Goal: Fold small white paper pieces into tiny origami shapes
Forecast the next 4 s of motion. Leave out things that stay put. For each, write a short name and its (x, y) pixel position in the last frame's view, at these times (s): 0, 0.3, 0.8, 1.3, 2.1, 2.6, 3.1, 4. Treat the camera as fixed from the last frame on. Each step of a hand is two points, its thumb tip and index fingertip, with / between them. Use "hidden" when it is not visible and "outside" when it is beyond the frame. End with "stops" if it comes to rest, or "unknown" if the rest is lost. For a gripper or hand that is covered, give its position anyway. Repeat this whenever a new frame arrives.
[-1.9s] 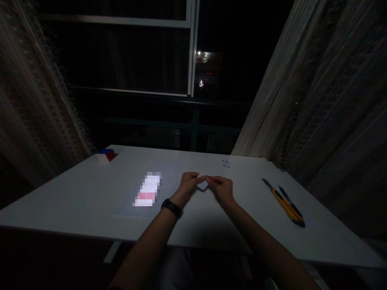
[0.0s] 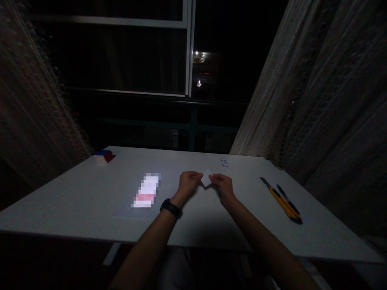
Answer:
small white folded paper: (206, 179) (210, 184) (213, 185) (206, 182) (202, 179) (201, 181) (202, 182) (206, 175)
left hand: (204, 175)/(203, 178) (207, 178)/(207, 180) (211, 180)/(209, 180) (211, 183)/(206, 182) (207, 178)/(203, 174) (206, 176)/(203, 174) (204, 174)/(202, 173) (206, 173)/(203, 173)
right hand: (209, 176)/(210, 178) (209, 177)/(213, 181) (212, 174)/(213, 179) (208, 176)/(209, 178) (206, 180)/(208, 183) (206, 181)/(209, 185) (203, 188)/(204, 185) (209, 177)/(209, 182)

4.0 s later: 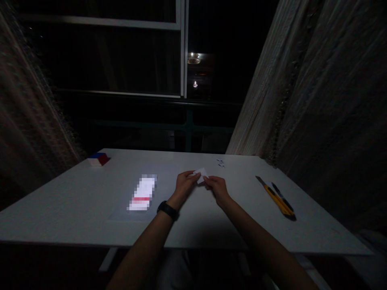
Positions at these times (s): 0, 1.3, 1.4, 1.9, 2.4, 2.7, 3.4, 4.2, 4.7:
small white folded paper: (201, 176) (199, 178) (199, 178) (200, 178) (201, 177) (200, 180) (200, 186) (202, 188) (204, 187)
left hand: (201, 173)/(199, 174) (196, 173)/(196, 171) (196, 173)/(196, 171) (200, 175)/(198, 169) (202, 181)/(201, 172) (200, 181)/(202, 174) (201, 180)/(201, 176) (204, 182)/(202, 176) (205, 184)/(203, 177)
right hand: (204, 178)/(204, 183) (207, 182)/(203, 175) (207, 181)/(203, 174) (205, 181)/(204, 175) (205, 181)/(203, 174) (204, 182)/(203, 177) (204, 188)/(202, 183) (204, 182)/(204, 183) (203, 180)/(204, 180)

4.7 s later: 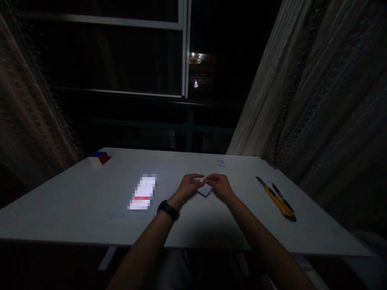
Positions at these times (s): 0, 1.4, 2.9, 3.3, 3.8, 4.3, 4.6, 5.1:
small white folded paper: (204, 188) (204, 187) (204, 192) stops
left hand: (206, 184)/(204, 177) (204, 185)/(202, 177) (203, 180)/(203, 184) (203, 181)/(205, 184) (206, 185)/(209, 186) (205, 185)/(204, 188) stops
right hand: (204, 180)/(205, 180) (203, 180)/(206, 181) (203, 189)/(202, 178) stops

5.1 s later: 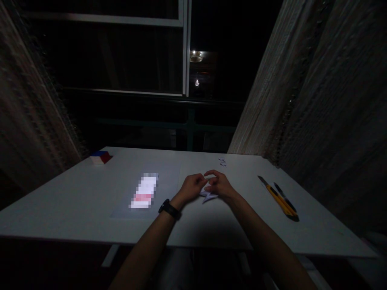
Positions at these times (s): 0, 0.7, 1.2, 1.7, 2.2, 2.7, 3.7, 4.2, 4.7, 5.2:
left hand: (206, 180)/(205, 185) (205, 180)/(205, 184) (206, 181)/(205, 185) (204, 176)/(205, 179) (207, 181)/(209, 181) (207, 182)/(208, 177) (208, 189)/(209, 183) (208, 183)/(211, 183) (205, 180)/(205, 180) (202, 181)/(204, 183)
right hand: (205, 191)/(205, 177) (205, 186)/(204, 176) (204, 190)/(204, 178) (204, 182)/(206, 177) (206, 183)/(207, 176) (208, 179)/(209, 176) (208, 187)/(207, 180) (209, 186)/(209, 179) (208, 180)/(208, 178) (206, 182)/(207, 183)

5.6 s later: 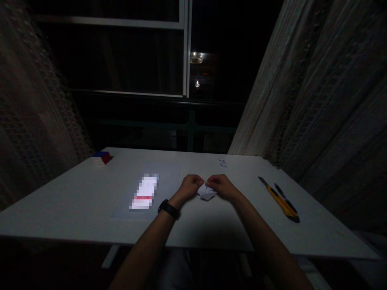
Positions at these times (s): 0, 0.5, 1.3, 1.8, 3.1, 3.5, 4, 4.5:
small white folded paper: (207, 192) (209, 193) (211, 192) (211, 193) (211, 196) (204, 180) (204, 180) (206, 184)
left hand: (202, 183)/(203, 186) (206, 181)/(208, 183) (207, 184)/(209, 182) (206, 184)/(207, 186) (209, 187)/(207, 191) (199, 174)/(199, 180) (201, 174)/(200, 179) (202, 178)/(200, 182)
right hand: (206, 184)/(207, 186) (206, 186)/(209, 181) (210, 186)/(210, 181) (209, 189)/(209, 182) (206, 196)/(205, 185) (211, 176)/(210, 168) (206, 184)/(205, 171) (204, 190)/(202, 180)

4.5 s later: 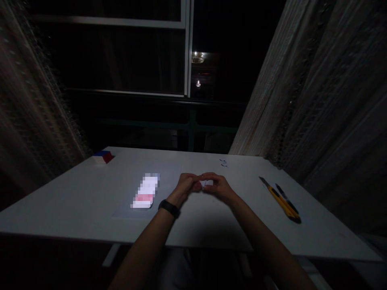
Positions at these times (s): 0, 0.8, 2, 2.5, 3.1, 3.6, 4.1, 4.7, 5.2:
right hand: (204, 189)/(202, 180) (204, 191)/(203, 186) (202, 191)/(202, 188) (202, 183)/(204, 182) (203, 183)/(208, 178) (204, 181)/(210, 179) (203, 184)/(204, 173) stops

